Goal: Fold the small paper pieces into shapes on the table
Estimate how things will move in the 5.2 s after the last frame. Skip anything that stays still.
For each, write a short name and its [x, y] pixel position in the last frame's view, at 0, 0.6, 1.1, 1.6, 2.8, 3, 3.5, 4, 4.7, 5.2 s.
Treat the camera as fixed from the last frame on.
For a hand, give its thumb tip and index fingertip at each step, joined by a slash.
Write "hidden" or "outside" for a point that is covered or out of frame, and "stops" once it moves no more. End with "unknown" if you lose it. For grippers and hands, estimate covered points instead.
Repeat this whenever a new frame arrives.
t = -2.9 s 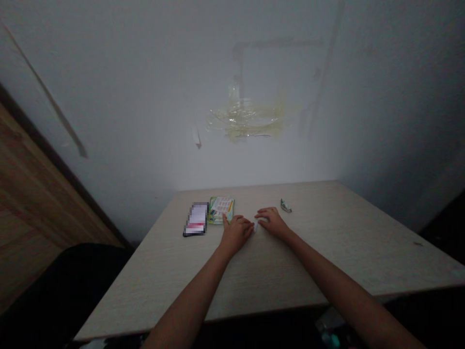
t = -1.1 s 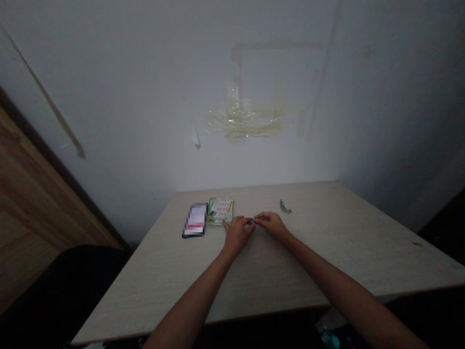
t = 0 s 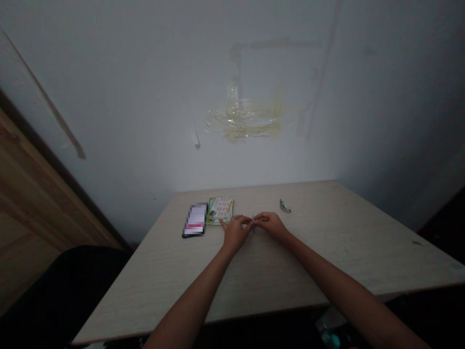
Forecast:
left hand: [253, 222]/[252, 222] [250, 225]/[250, 222] [246, 229]/[249, 226] stops

